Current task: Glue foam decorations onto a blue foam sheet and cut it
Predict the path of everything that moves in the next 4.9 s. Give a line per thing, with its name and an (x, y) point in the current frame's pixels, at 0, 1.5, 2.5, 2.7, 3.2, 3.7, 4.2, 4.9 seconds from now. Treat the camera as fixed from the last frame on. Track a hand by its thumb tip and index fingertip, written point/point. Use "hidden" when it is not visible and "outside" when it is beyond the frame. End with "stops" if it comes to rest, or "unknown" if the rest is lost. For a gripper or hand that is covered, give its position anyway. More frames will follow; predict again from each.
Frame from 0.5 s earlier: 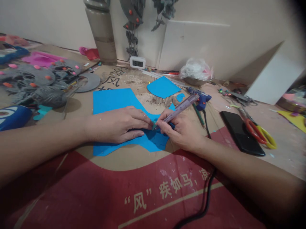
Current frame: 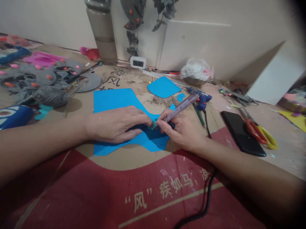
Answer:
purple pen: (178, 110) (176, 111) (175, 112) (175, 112) (189, 108) (177, 119) (190, 111) (184, 109)
left hand: (141, 133)/(149, 130) (136, 127)/(148, 127) (136, 125)/(145, 128) (136, 125)/(145, 128) (136, 126)/(150, 129) (141, 130)/(154, 132) (144, 137)/(155, 133) (142, 137)/(155, 131)
right hand: (157, 122)/(161, 132) (154, 122)/(156, 130) (151, 125)/(152, 128) (150, 124)/(151, 128) (167, 107)/(163, 109) (160, 118)/(156, 120) (168, 111)/(164, 115) (162, 116)/(164, 124)

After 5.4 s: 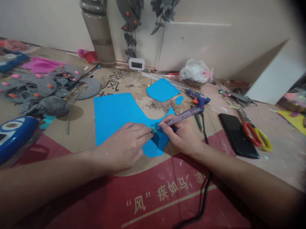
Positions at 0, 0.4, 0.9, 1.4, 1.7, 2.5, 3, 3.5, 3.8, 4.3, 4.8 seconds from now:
purple pen: (180, 118) (179, 118) (179, 118) (178, 117) (177, 116) (175, 115) (173, 115) (172, 114) (173, 114) (169, 111) (168, 112)
right hand: (160, 124)/(162, 132) (158, 125)/(160, 131) (159, 123)/(160, 130) (158, 122)/(159, 128) (157, 121)/(159, 128) (156, 120)/(157, 127) (155, 121)/(156, 127) (154, 120)/(155, 127) (154, 120)/(155, 126) (153, 117)/(155, 125) (152, 117)/(154, 125)

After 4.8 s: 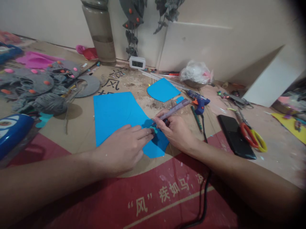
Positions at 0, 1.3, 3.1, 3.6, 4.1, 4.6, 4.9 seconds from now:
purple pen: (170, 113) (184, 129) (180, 129) (183, 121) (173, 116) stops
left hand: (140, 146)/(153, 137) (141, 144)/(153, 137) (168, 175)/(160, 145) (169, 176)/(161, 143) stops
right hand: (154, 117)/(155, 125) (163, 126)/(158, 124) (162, 129)/(158, 129) (160, 122)/(157, 124) (152, 122)/(154, 128) stops

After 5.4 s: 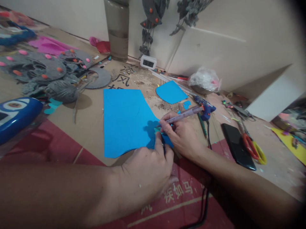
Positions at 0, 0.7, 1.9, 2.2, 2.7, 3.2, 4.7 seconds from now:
purple pen: (180, 116) (180, 117) (178, 117) (178, 117) (177, 116) (202, 123) (190, 137)
left hand: (174, 177)/(168, 142) (173, 176)/(169, 140) (175, 177)/(170, 141) (174, 176)/(170, 141) (174, 176)/(170, 140) (173, 176)/(167, 144) (158, 132)/(155, 127)
right hand: (160, 120)/(160, 127) (160, 122)/(160, 130) (160, 123)/(161, 131) (159, 124)/(160, 131) (158, 124)/(160, 133) (179, 119)/(172, 117) (173, 131)/(166, 130)

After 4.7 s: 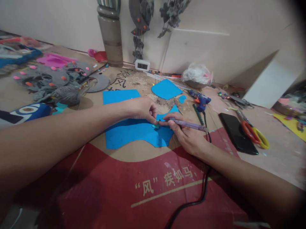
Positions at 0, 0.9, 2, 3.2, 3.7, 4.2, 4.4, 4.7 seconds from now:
purple pen: (184, 125) (179, 122) (176, 115) (179, 114) (179, 115) (180, 115) stops
right hand: (168, 120)/(162, 121) (158, 124)/(157, 127) (154, 120)/(156, 127) (158, 120)/(161, 129) (159, 121)/(163, 131) (160, 120)/(164, 128) (162, 117)/(165, 127) (163, 116)/(164, 124)

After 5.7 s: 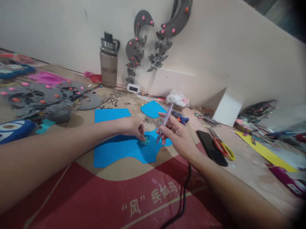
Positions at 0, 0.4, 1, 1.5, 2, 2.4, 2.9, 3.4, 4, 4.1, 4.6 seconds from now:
purple pen: (165, 123) (166, 124) (166, 128) (165, 128) (167, 126) (168, 127) (169, 124) (170, 124) (165, 134) stops
right hand: (158, 127)/(159, 111) (158, 129)/(172, 102) (160, 127)/(170, 107) (158, 128)/(169, 106) (161, 126)/(172, 107) (163, 124)/(173, 109) (164, 122)/(173, 108) (162, 125)/(160, 125) (149, 138)/(152, 141) (149, 138)/(151, 142) (148, 139)/(151, 144)

